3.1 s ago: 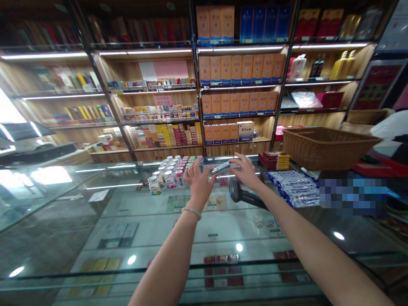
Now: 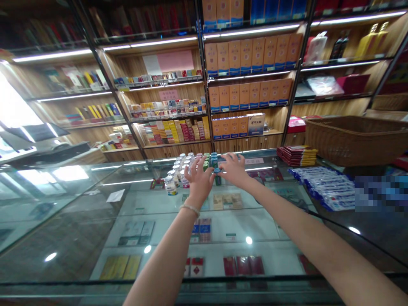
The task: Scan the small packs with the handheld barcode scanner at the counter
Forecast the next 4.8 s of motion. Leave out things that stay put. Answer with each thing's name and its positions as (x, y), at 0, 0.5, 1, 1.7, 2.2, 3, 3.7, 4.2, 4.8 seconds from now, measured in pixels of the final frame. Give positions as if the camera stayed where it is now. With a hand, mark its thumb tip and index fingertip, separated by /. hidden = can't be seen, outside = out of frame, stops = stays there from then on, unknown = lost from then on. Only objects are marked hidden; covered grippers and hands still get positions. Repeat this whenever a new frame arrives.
small teal gum container: (217, 174) (218, 177) (218, 177) (216, 173) (214, 165) stops
left hand: (214, 175)/(214, 172) (212, 177)/(211, 170) (213, 179)/(214, 172) (212, 179)/(214, 166) (212, 179)/(213, 166) (210, 179)/(210, 166) (210, 176)/(206, 163) (216, 168)/(211, 154) (229, 165)/(224, 150)
right hand: (217, 173)/(219, 171) (222, 179)/(219, 165) (223, 181)/(220, 169) (221, 175)/(218, 164) (221, 174)/(217, 163) (219, 174)/(219, 159) (218, 175)/(218, 160) (229, 175)/(229, 157) (247, 171)/(247, 152)

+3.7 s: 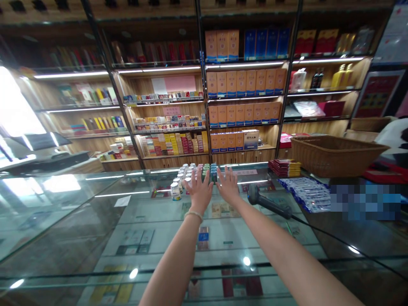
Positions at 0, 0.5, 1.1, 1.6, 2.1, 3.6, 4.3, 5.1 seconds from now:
left hand: (211, 183)/(208, 172) (217, 175)/(212, 163) (228, 172)/(224, 161) (245, 172)/(241, 161) (266, 167)/(260, 156) (283, 158)/(278, 148) (281, 163)/(280, 157) (281, 160)/(281, 159)
right hand: (217, 183)/(218, 169) (227, 182)/(227, 166) (243, 178)/(242, 163) (263, 175)/(262, 160) (283, 170)/(283, 156) (296, 163)/(295, 151) (299, 164)/(295, 157) (302, 158)/(295, 158)

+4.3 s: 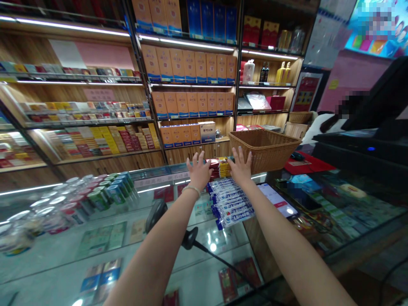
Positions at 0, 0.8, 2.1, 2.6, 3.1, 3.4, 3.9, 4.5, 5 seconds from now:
red and yellow flat pack: (219, 161) (218, 161) (160, 174) (147, 192) (154, 199) (155, 203) (135, 215) (134, 219) (154, 190)
left hand: (211, 170)/(211, 163) (208, 168)/(210, 165) (131, 188)/(140, 178) (116, 209)/(123, 200) (117, 209)/(120, 208) (122, 207)/(125, 209) (105, 202)/(113, 203) (115, 211)/(119, 211) (134, 213)/(131, 208)
right hand: (231, 169)/(227, 160) (230, 164)/(226, 163) (174, 179)/(170, 176) (160, 197)/(156, 195) (164, 199)/(165, 196) (165, 200)/(168, 200) (142, 226)/(148, 225) (137, 225)/(138, 223) (151, 201)/(155, 202)

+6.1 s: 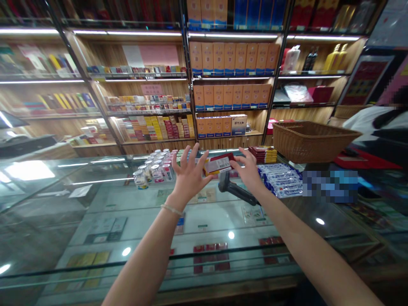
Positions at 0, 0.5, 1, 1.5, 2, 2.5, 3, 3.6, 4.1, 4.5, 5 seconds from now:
red and yellow flat pack: (219, 164) (217, 166) (206, 167) (206, 168) (206, 168) (205, 167) (205, 167) (206, 168) (206, 168) (207, 168) (210, 165)
black handheld barcode scanner: (235, 190) (235, 190) (234, 187) (237, 187) (242, 173) (230, 185) (232, 182) (238, 180) (237, 186) (236, 189) (239, 193)
left hand: (212, 174)/(207, 154) (210, 176)/(209, 160) (199, 176)/(200, 162) (200, 177)/(200, 163) (201, 177)/(200, 163) (199, 178)/(198, 163) (200, 177)/(198, 163) (200, 177)/(198, 163) (201, 177)/(199, 163) (201, 177)/(199, 163) (204, 174)/(201, 160)
right hand: (230, 161)/(229, 162) (228, 164)/(229, 165) (222, 190)/(233, 168) (233, 190)/(233, 183) (233, 179)/(233, 173) (227, 194)/(226, 183) (228, 190)/(227, 178) (235, 184)/(237, 174) (230, 191)/(237, 181) (229, 195)/(234, 184) (224, 173)/(223, 151)

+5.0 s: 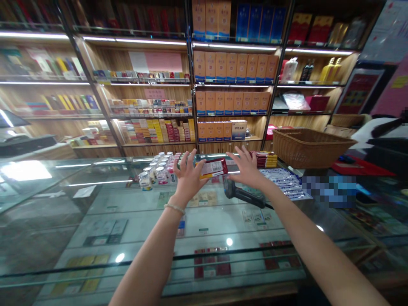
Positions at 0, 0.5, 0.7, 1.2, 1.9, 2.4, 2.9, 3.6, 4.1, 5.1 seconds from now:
red and yellow flat pack: (214, 168) (218, 172) (219, 172) (227, 168) (221, 169) (220, 167) (221, 168) (173, 189) (154, 204) (148, 210)
left hand: (208, 177)/(205, 163) (213, 180)/(211, 164) (215, 180)/(213, 164) (212, 169)/(208, 162) (214, 167)/(212, 172) (208, 164)/(206, 165) (210, 177)/(210, 159) (158, 202)/(160, 181) (141, 216)/(143, 197) (137, 218)/(137, 214)
right hand: (228, 176)/(227, 155) (227, 180)/(226, 161) (224, 183)/(222, 163) (224, 177)/(227, 158) (222, 177)/(225, 159) (228, 175)/(233, 161) (229, 176)/(234, 161) (183, 199)/(188, 179) (162, 212)/(170, 195) (163, 213)/(165, 209)

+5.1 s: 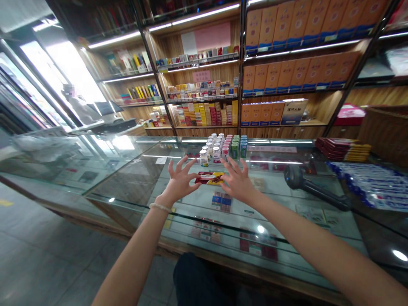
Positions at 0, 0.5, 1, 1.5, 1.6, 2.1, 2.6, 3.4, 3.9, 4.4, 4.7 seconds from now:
red and yellow flat pack: (209, 178) (209, 169) stops
left hand: (200, 182)/(199, 179) (198, 178)/(200, 175) (199, 179)/(200, 173) (200, 178)/(199, 162) (201, 178)/(198, 161) (205, 171)/(202, 154) (234, 159)/(230, 143) (302, 149)/(296, 133) (332, 143)/(327, 126) (344, 135)/(333, 120) (344, 134)/(331, 119)
right hand: (221, 183)/(221, 180) (216, 182)/(219, 175) (214, 184)/(218, 174) (214, 183)/(216, 165) (214, 183)/(216, 163) (223, 173)/(226, 152) (266, 164)/(266, 142) (355, 156)/(358, 135) (382, 148)/(388, 129) (370, 141)/(377, 121) (364, 141)/(365, 122)

